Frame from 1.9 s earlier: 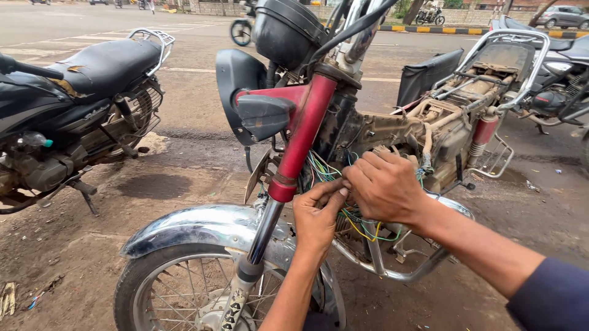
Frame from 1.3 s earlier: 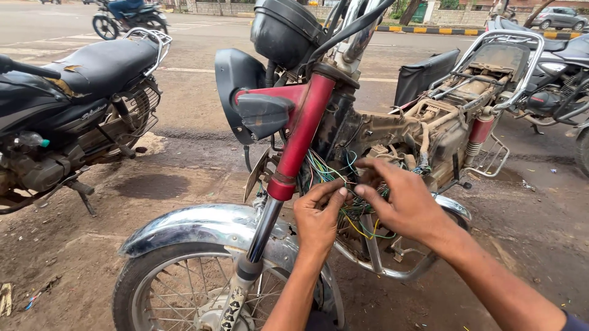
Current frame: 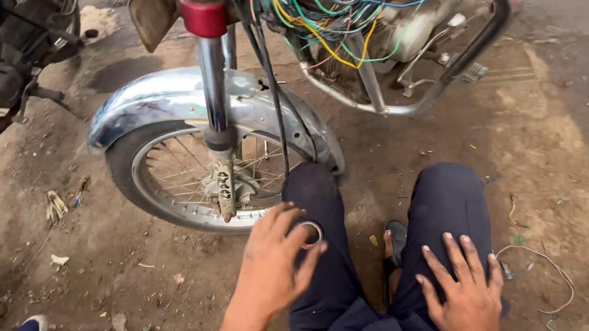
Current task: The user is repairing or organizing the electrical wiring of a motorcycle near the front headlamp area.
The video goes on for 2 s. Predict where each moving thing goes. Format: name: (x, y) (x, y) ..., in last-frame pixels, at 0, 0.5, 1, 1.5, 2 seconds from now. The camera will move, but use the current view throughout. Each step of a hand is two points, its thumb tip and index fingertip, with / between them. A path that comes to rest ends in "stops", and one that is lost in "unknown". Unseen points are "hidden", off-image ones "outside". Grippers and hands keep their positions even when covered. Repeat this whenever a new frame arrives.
black electrical tape roll: (310, 234) (376, 225) (394, 216) (386, 212) (387, 208)
left hand: (316, 241)/(309, 223) (373, 247)/(365, 235) (396, 241)/(384, 221) (391, 244)/(376, 221) (390, 243)/(376, 218)
right hand: (419, 278)/(425, 249) (398, 252)/(401, 225) (416, 224)/(412, 205) (413, 211)/(414, 201) (412, 214)/(419, 203)

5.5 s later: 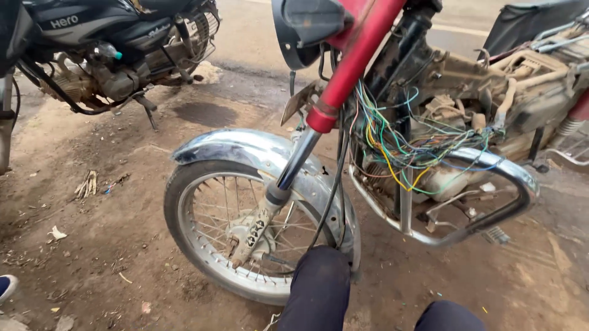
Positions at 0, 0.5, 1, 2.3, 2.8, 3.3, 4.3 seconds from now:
strip of black tape: hidden hidden (492, 272) (361, 106) (360, 105) (371, 127) (373, 132)
bundle of multicolored wires: (410, 147) (410, 147) (410, 147) (374, 132) (374, 132) (380, 125) (381, 120)
left hand: (409, 301)/(384, 313) (320, 278)/(321, 268) (319, 253)/(318, 239) (350, 99)/(352, 93) (349, 98)/(353, 94) (356, 120)/(357, 117) (367, 131)/(366, 131)

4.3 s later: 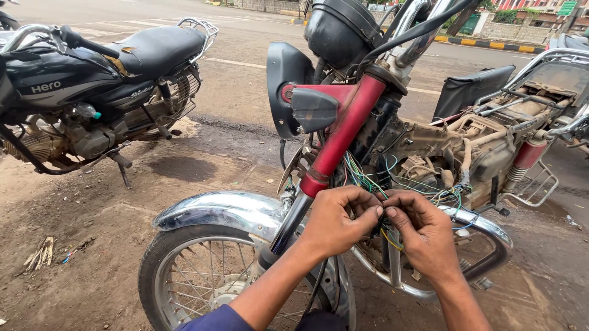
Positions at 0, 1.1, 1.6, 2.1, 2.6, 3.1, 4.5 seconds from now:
bundle of multicolored wires: (382, 195) (374, 200) (374, 196) (379, 206) (379, 209) (375, 202) (377, 194)
left hand: (379, 212)/(376, 210) (368, 207)/(363, 202) (382, 215)/(380, 209) (374, 184)/(377, 179) (370, 182)/(368, 181) (372, 183)/(368, 178) (380, 193)/(381, 200)
right hand: (389, 212)/(386, 203) (394, 213)/(393, 207) (391, 213)/(390, 210) (392, 192)/(394, 190) (386, 189)/(387, 181) (382, 188)/(389, 182) (392, 221)/(388, 204)

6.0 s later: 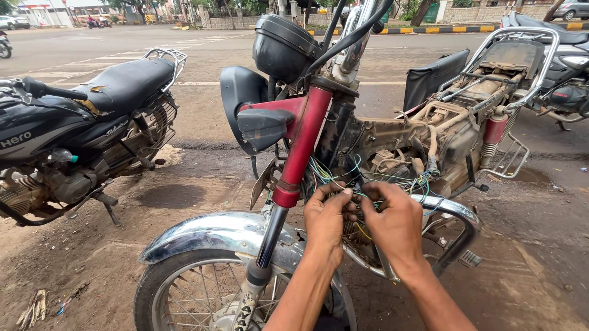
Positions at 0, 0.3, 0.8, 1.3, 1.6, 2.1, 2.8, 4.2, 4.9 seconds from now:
bundle of multicolored wires: (357, 191) (354, 196) (352, 195) (353, 192) (353, 188) (354, 186) (357, 191) (355, 184) (374, 194)
left hand: (349, 189)/(347, 188) (344, 190)/(339, 187) (349, 191)/(343, 190) (351, 197)/(344, 185) (347, 193)/(340, 186) (350, 184)/(344, 183) (356, 192)/(345, 185) (344, 181)/(340, 187) (342, 176)/(339, 178)
right hand: (366, 196)/(371, 184) (356, 198)/(356, 188) (362, 204)/(361, 197) (356, 205)/(356, 190) (356, 199)/(357, 191) (357, 201)/(359, 197) (362, 203)/(362, 199) (354, 199)/(356, 197) (469, 192)/(465, 181)

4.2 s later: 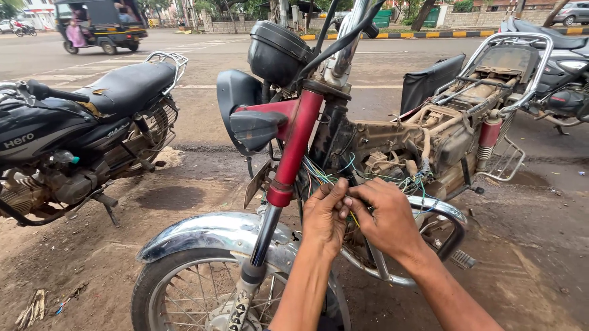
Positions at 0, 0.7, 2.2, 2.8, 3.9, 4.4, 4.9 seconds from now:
bundle of multicolored wires: (352, 186) (371, 196) (357, 195) (375, 199) (356, 196) (362, 199) (358, 205)
left hand: (341, 183)/(337, 189) (339, 178)/(336, 180) (383, 231)/(377, 216) (368, 131)/(365, 128) (326, 203)/(328, 207) (322, 201)/(329, 206) (328, 199)/(329, 198)
right hand: (349, 200)/(351, 199) (465, 194)/(461, 184) (384, 146)/(373, 122) (428, 239)/(420, 215) (424, 150)/(439, 150) (426, 245)/(415, 222) (347, 170)/(339, 167)

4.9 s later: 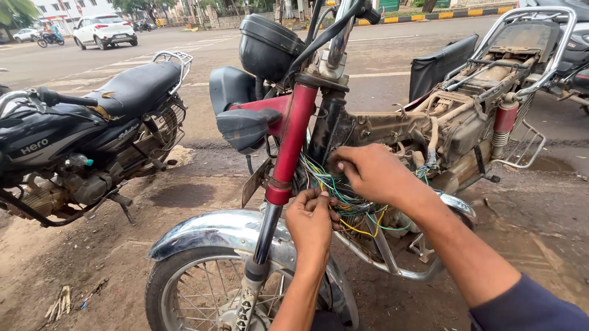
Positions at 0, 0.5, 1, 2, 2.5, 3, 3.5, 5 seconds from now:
bundle of multicolored wires: (354, 198) (362, 191) (368, 191) (360, 189) (356, 187) (354, 196) (368, 189) (382, 195)
left hand: (325, 192)/(327, 191) (331, 195)/(334, 194) (327, 200)/(331, 196) (325, 193)/(334, 198) (325, 192)/(329, 194) (325, 189)/(327, 185) (336, 176)/(336, 178) (401, 170)/(402, 149)
right hand: (342, 162)/(334, 159) (402, 137)/(394, 132) (453, 205)/(452, 195) (342, 226)/(343, 217) (364, 235)/(360, 224) (321, 170)/(327, 170) (330, 129)/(348, 140) (390, 209)/(389, 205)

